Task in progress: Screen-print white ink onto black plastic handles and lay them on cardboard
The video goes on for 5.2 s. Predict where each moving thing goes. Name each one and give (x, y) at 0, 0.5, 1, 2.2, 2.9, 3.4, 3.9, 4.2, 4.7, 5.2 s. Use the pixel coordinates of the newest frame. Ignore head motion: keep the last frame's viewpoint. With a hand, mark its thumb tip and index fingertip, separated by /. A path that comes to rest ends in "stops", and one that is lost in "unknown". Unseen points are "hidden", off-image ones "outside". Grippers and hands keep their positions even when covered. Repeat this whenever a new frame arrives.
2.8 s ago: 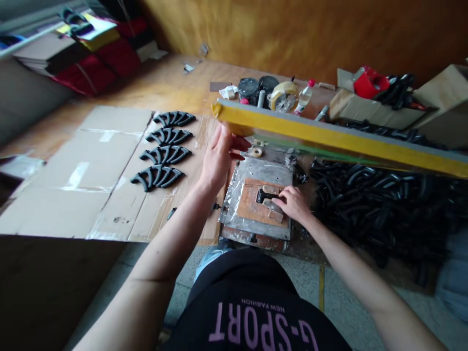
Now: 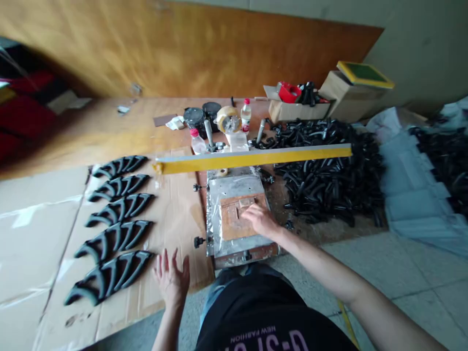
screen printing frame: (247, 162) (247, 162) (248, 154) (246, 211) (259, 158) (259, 157) (259, 157) (259, 157) (247, 212) (245, 210)
small squeegee: hidden hidden hidden (247, 217) hidden hidden hidden hidden (242, 180) (256, 213)
black plastic handle: hidden (295, 185) (244, 210) hidden (246, 209) (198, 211) (186, 223) (188, 227) stops
black plastic handle: hidden hidden hidden hidden hidden hidden (282, 201) (245, 210) hidden hidden
left hand: (186, 258)/(177, 250) (199, 246)/(193, 239) (179, 169)/(195, 172) (216, 224)/(211, 216) (183, 177)/(196, 172) (207, 213)/(211, 219) (194, 219)/(190, 229) (172, 167)/(194, 171) (215, 226)/(209, 216) (216, 227)/(212, 220)
right hand: (249, 219)/(243, 221) (297, 195)/(293, 190) (247, 213)/(239, 213) (254, 217)/(245, 219) (254, 205)/(260, 205) (271, 197)/(263, 197) (286, 197)/(276, 196) (249, 210)/(242, 208) (261, 181)/(259, 169) (256, 216)/(253, 221)

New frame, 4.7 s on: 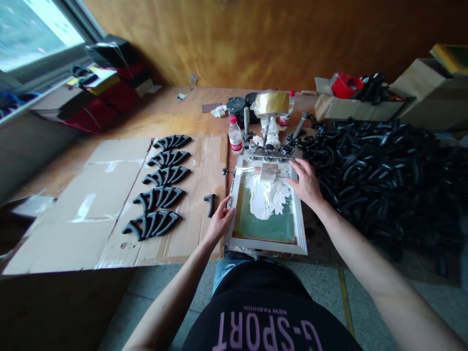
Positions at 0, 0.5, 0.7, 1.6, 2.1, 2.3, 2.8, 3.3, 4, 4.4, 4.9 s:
screen printing frame: (267, 205) (265, 202) (266, 203) (292, 148) (292, 148) (292, 148) (292, 148) (292, 148) (268, 201) (263, 202) (263, 201)
small squeegee: (268, 173) (275, 208) (265, 206) hidden hidden hidden hidden hidden (269, 161) (264, 180) (263, 200)
black plastic handle: hidden hidden hidden (265, 202) (249, 201) (204, 193) (200, 204) stops
black plastic handle: hidden hidden hidden hidden hidden hidden (295, 181) (265, 203) hidden hidden hidden
left hand: (234, 208)/(230, 199) (235, 210)/(233, 203) (235, 210)/(233, 203) (236, 175)/(249, 181) (249, 206)/(246, 210) (209, 202)/(207, 204) (204, 206)/(202, 208) (207, 161)/(227, 161) (219, 192)/(230, 194) (235, 211)/(232, 202) (234, 210)/(231, 203)
right hand: (289, 177)/(289, 165) (275, 211)/(271, 215) (273, 207)/(265, 209) (273, 202)/(274, 206) (261, 214)/(261, 218) (314, 186)/(312, 185) (300, 189)/(294, 181) (275, 208)/(264, 201) unknown

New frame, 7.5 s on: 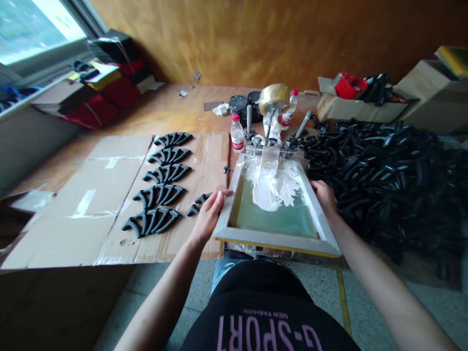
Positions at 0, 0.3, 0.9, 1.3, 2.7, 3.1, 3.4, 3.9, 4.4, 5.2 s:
screen printing frame: (274, 202) (266, 201) (267, 203) (271, 202) (294, 143) (298, 140) (271, 202) (264, 200) (265, 201) (298, 145)
small squeegee: (270, 159) (266, 175) (267, 213) (271, 161) hidden hidden (269, 164) (268, 207) (272, 202) hidden
black plastic handle: hidden hidden hidden hidden (286, 206) (266, 203) hidden hidden hidden (268, 201)
left hand: (223, 193)/(232, 192) (236, 210)/(231, 200) (236, 209)/(232, 202) (227, 195)/(231, 192) (203, 213)/(200, 226) (209, 137)/(231, 138) (225, 202)/(229, 197) (234, 214)/(229, 204) (235, 213)/(230, 204) (225, 170)/(236, 168)
right hand: (306, 186)/(299, 184) (266, 181)/(265, 173) (272, 211)/(265, 211) (282, 158)/(285, 143) (284, 208)/(284, 201) (268, 203)/(270, 201) (306, 175)/(305, 170) (276, 206)/(269, 209) (270, 206)/(265, 203) (277, 204)/(278, 204)

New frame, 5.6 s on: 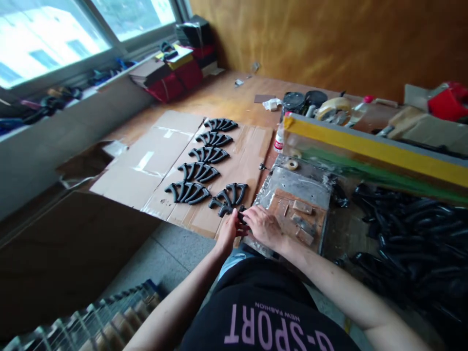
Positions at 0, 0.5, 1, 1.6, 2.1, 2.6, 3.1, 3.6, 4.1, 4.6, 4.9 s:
black plastic handle: (242, 192) (242, 192) (242, 192) (241, 183) (243, 179) (263, 132) stops
black plastic handle: (234, 192) (234, 192) (233, 185) (232, 184) (234, 180) (256, 130) (252, 125) (254, 129) stops
black plastic handle: (226, 196) (223, 195) (224, 190) (222, 188) (225, 183) (247, 129) (245, 124) (248, 128) stops
black plastic handle: (218, 203) (218, 203) (218, 203) (218, 197) (221, 192) (242, 131) (239, 125) (243, 129) stops
black plastic handle: (235, 212) (208, 212) (213, 205) (211, 205) (212, 199) (235, 133) (232, 127) (237, 130) stops
black plastic handle: hidden hidden hidden hidden hidden hidden hidden hidden hidden (364, 240) (379, 242)
left hand: (237, 209)/(244, 218) (216, 209)/(220, 223) (220, 204)/(227, 214) (215, 202)/(225, 214) (219, 197)/(227, 207) (228, 193)/(231, 189) (230, 195)/(234, 192) (233, 194)/(232, 192) (235, 194)/(231, 193) (236, 197)/(233, 195) (238, 193)/(235, 191)
right hand: (245, 219)/(244, 218) (229, 198)/(231, 198) (232, 196)/(233, 195) (222, 208)/(223, 196) (222, 200)/(227, 193) (238, 140)/(247, 134) (235, 135)/(240, 129) (280, 197)/(279, 191) (396, 283)/(419, 295) (366, 248)/(374, 240) (383, 245)/(383, 239)

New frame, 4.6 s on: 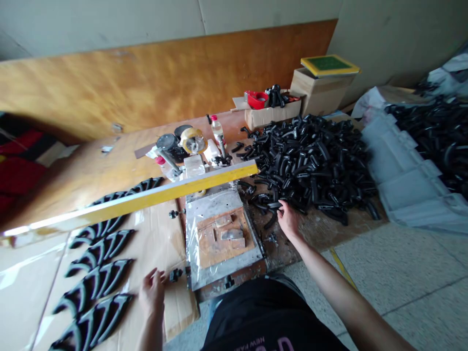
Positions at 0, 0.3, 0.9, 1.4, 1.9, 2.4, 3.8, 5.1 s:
screen printing frame: (161, 195) (161, 195) (161, 195) (196, 185) (220, 232) (222, 230) (209, 175) (226, 228)
small squeegee: (195, 168) (195, 168) (195, 168) (195, 168) (207, 202) (220, 230) (199, 159) (212, 202)
black plastic handle: (275, 206) (277, 201) (213, 230) (210, 236) hidden hidden (157, 250) (157, 265)
left hand: (160, 270)/(159, 269) (156, 265)/(157, 263) (134, 217)/(141, 214) (105, 206)/(129, 216) (184, 253)/(177, 242) (185, 253)/(184, 243) (168, 248)/(175, 258) (186, 253)/(182, 242)
right hand: (279, 210)/(279, 200) (280, 202)/(279, 197) (219, 227)/(221, 225) (213, 247)/(207, 238) (212, 207)/(207, 193) (223, 235)/(219, 241) (246, 215)/(247, 218) (210, 209)/(207, 200)

